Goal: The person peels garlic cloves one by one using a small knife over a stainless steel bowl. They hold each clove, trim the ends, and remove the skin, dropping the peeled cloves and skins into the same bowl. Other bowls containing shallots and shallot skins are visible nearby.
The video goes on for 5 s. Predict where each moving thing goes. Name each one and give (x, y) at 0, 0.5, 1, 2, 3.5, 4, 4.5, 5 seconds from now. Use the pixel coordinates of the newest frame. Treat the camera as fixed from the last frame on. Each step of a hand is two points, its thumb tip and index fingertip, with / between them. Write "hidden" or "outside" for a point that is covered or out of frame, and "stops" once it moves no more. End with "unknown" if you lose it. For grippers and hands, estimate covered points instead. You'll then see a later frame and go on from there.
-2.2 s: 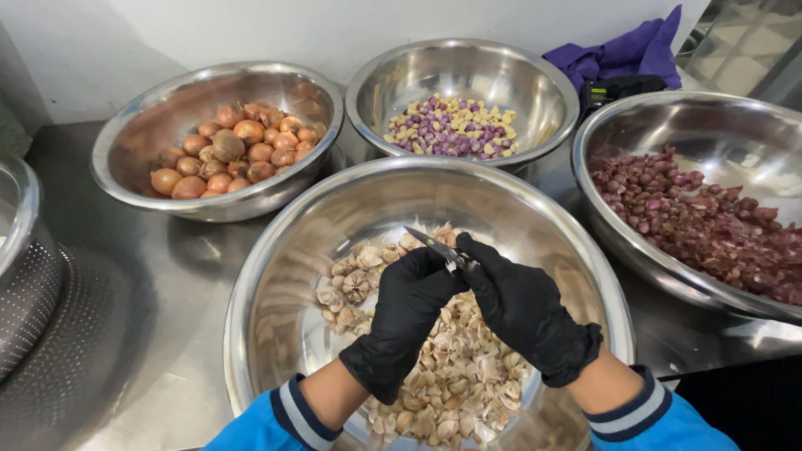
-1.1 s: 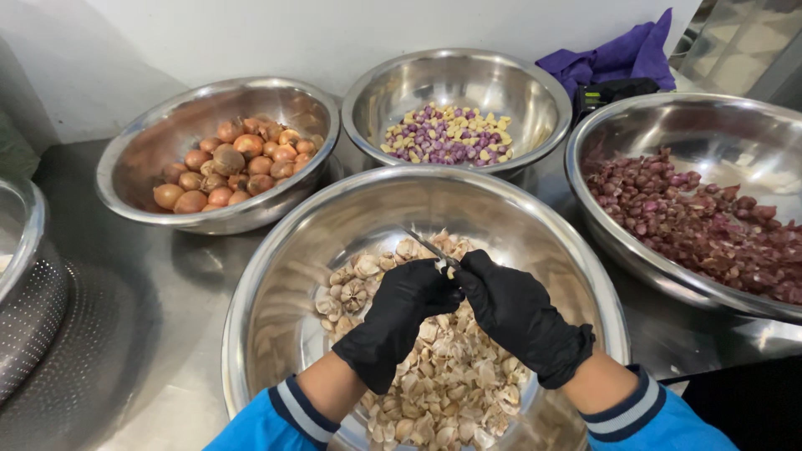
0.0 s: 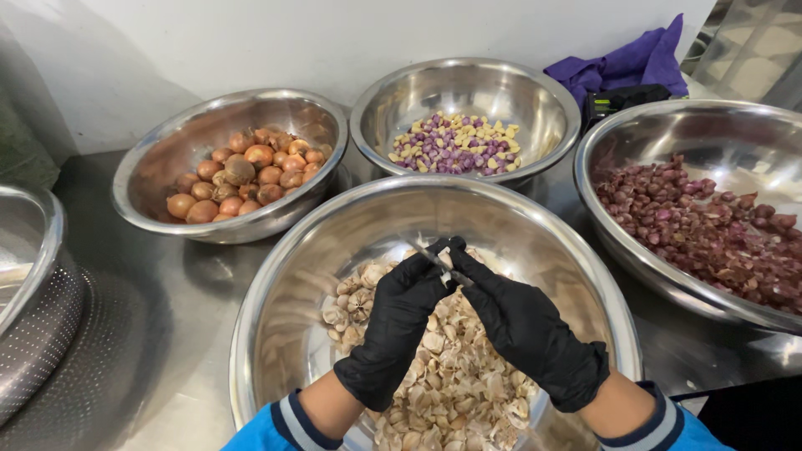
small steel knife: (459, 277) (459, 269) (471, 267) (469, 263) (476, 263) (462, 260) (476, 264) (479, 253)
left hand: (445, 282)/(449, 247) (444, 282)/(437, 261) (441, 273)/(446, 245) (460, 281)/(453, 270) (448, 281)/(451, 265) (447, 277)/(442, 266) (436, 269)/(448, 255) (442, 275)/(444, 257)
right hand: (468, 296)/(455, 253) (471, 297)/(454, 268) (481, 278)/(458, 269) (482, 283)/(468, 262) (489, 272)/(470, 281) (474, 292)/(463, 257) (482, 267)/(460, 256) (487, 281)/(473, 253)

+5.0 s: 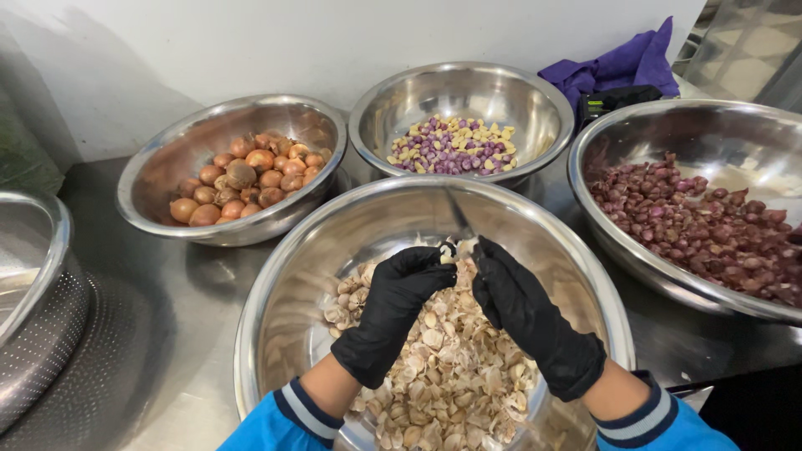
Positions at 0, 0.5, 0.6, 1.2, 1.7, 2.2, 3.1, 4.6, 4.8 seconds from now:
small steel knife: (476, 252) (478, 247) (478, 252) (457, 272) (458, 260) (485, 251) (463, 254) (460, 268) (460, 262)
left hand: (441, 274)/(443, 256) (436, 269)/(446, 253) (433, 262)/(445, 241) (431, 270)/(434, 258) (435, 270)/(437, 254) (438, 273)/(456, 264) (441, 273)/(448, 255) (431, 260)/(439, 249) (435, 265)/(443, 251)
right hand: (485, 279)/(470, 251) (482, 283)/(475, 249) (488, 277)/(488, 246) (468, 290)/(455, 249) (473, 289)/(463, 256) (496, 263)/(487, 249) (472, 281)/(463, 248) stops

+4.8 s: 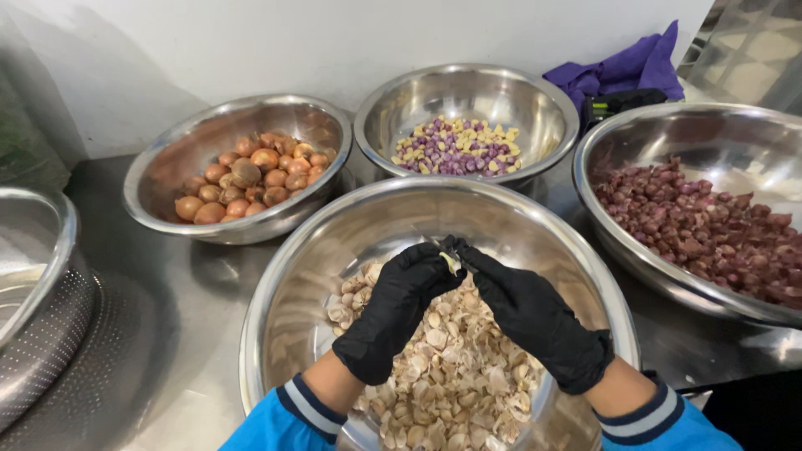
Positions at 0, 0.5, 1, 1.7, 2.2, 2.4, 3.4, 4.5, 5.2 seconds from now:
small steel knife: (464, 263) (512, 228) (566, 274) (529, 250) (473, 261) (464, 280) (471, 279) (489, 283) (465, 275)
garlic clove: (450, 262) (398, 217) hidden hidden hidden hidden hidden hidden hidden
garlic clove: hidden hidden hidden hidden (448, 255) (455, 268) (465, 274) (461, 277) (452, 266)
left hand: (439, 266)/(446, 251) (409, 232)/(403, 201) (400, 275)/(400, 272) (436, 291)/(437, 283) (438, 268)/(442, 247) (443, 280)/(447, 258) (457, 302)/(464, 290) (461, 293)/(467, 261) (448, 280)/(449, 261)
right hand: (475, 285)/(461, 249) (526, 248)/(517, 260) (572, 256)/(537, 262) (528, 247)/(510, 254) (485, 283)/(478, 245) (475, 295)/(464, 251) (472, 309)/(473, 276) (499, 280)/(483, 299) (474, 295)/(458, 258)

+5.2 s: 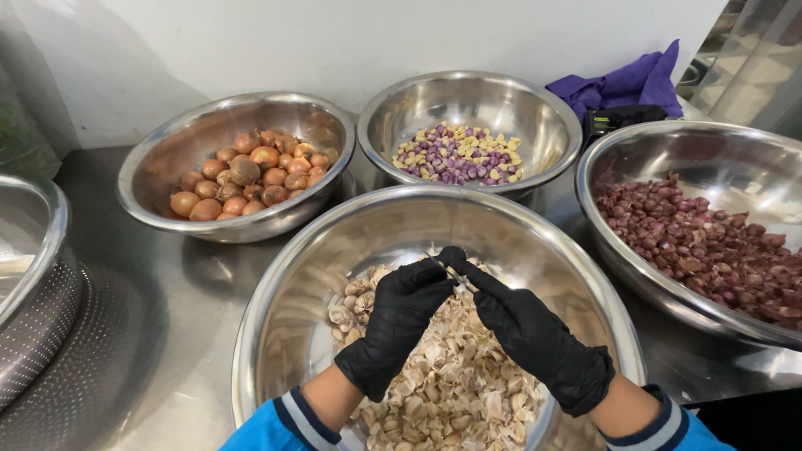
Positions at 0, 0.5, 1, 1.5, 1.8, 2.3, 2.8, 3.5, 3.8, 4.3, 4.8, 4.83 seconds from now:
small steel knife: (465, 283) (485, 257) (468, 282) (473, 265) (481, 249) (460, 272) (486, 255) (466, 266) (468, 258) (464, 273) (490, 254) (492, 251)
garlic clove: (451, 273) (443, 261) (451, 265) (448, 266) (437, 258) (450, 266) (436, 252) (453, 273) (453, 267) (453, 273) (465, 269) (463, 268)
left hand: (447, 287)/(448, 269) (435, 268)/(453, 256) (447, 278)/(462, 250) (445, 276)/(456, 251) (434, 262)/(446, 240) (446, 272)/(448, 250) (436, 260)/(436, 248) (453, 283)/(448, 273) (450, 275)/(449, 268) (452, 283)/(450, 276) (457, 274)/(463, 261) (455, 271)/(462, 258)
right hand: (473, 304)/(458, 265) (493, 281)/(482, 262) (481, 304)/(469, 264) (478, 291)/(472, 263) (490, 279)/(484, 252) (475, 296)/(461, 264) (492, 272)/(477, 261) (478, 286)/(474, 261) (480, 284)/(474, 258) (475, 289)/(470, 267) (491, 270)/(484, 254) (492, 272)/(489, 251)

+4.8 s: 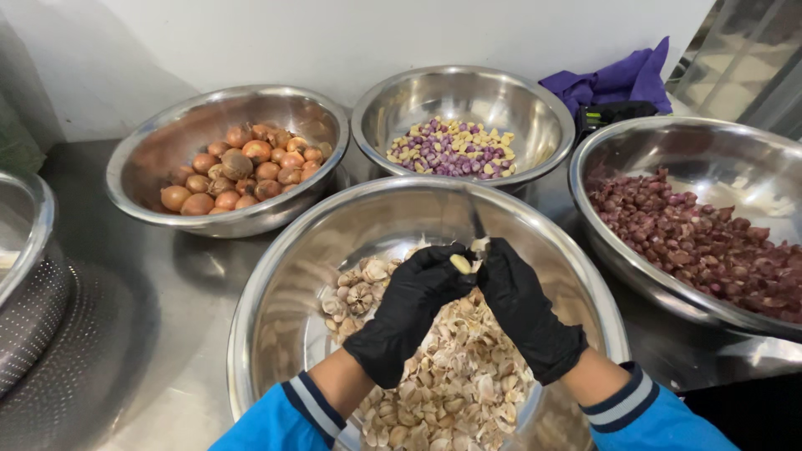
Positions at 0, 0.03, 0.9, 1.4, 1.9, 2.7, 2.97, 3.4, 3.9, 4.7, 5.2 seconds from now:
small steel knife: (484, 248) (486, 246) (446, 265) (477, 244) (453, 273) (450, 262) (465, 261) (458, 256) (479, 250) (470, 274) (446, 272)
garlic clove: (460, 263) (458, 262) (443, 274) (439, 249) (441, 257) (439, 263) (443, 258) (440, 259) (428, 248) (429, 253) (433, 256)
left hand: (452, 268)/(458, 255) (450, 265)/(456, 252) (438, 276)/(441, 261) (435, 252)/(447, 233) (425, 263)/(440, 238) (437, 272)/(436, 258) (439, 269)/(442, 252) (435, 268)/(434, 252) (422, 251)/(432, 232) (419, 254)/(430, 238) (436, 261)/(442, 238)
right hand: (485, 264)/(478, 248) (486, 266)/(483, 245) (459, 282)/(444, 242) (486, 264)/(480, 229) (462, 294)/(451, 247) (466, 286)/(451, 247) (471, 281)/(458, 248) (465, 282)/(456, 255) (485, 269)/(478, 230) (467, 288)/(460, 243) (458, 290)/(447, 245)

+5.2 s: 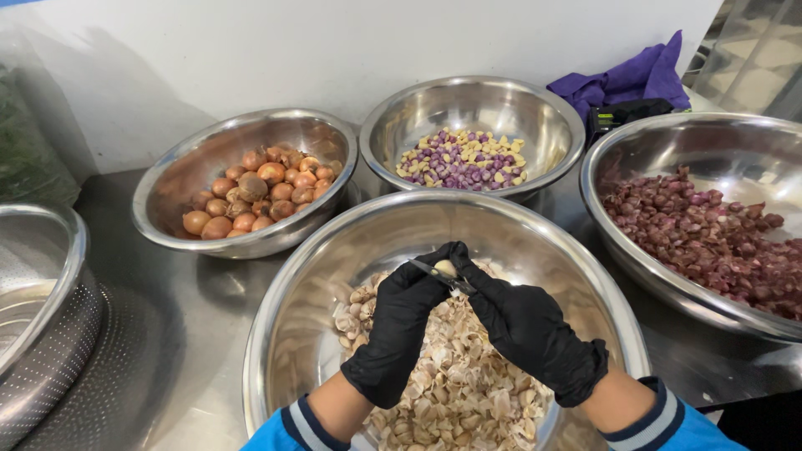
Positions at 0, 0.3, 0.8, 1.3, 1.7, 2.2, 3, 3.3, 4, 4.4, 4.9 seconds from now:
small steel knife: (459, 284) (460, 281) (486, 245) (517, 258) (490, 288) (500, 303) (453, 295) (479, 267) (496, 265) (463, 301) (470, 263)
garlic clove: hidden hidden hidden hidden hidden hidden hidden (463, 306) (455, 301) (450, 299) (444, 278)
left hand: (447, 274)/(453, 250) (445, 282)/(449, 259) (438, 259)/(440, 234) (502, 319)/(522, 285) (490, 390)/(495, 375) (388, 275)/(388, 266) (441, 288)/(458, 285) (445, 287)/(467, 288) (468, 295)/(480, 306) (443, 287)/(454, 287) (433, 276)/(444, 261)
right hand: (472, 302)/(459, 257) (473, 302)/(459, 263) (494, 252)/(482, 249) (500, 264)/(488, 251) (474, 313)/(471, 300) (493, 309)/(497, 299) (454, 315)/(462, 286) (471, 302)/(461, 286) (476, 282)/(465, 278) (454, 312)/(441, 281) (478, 293)/(470, 252)

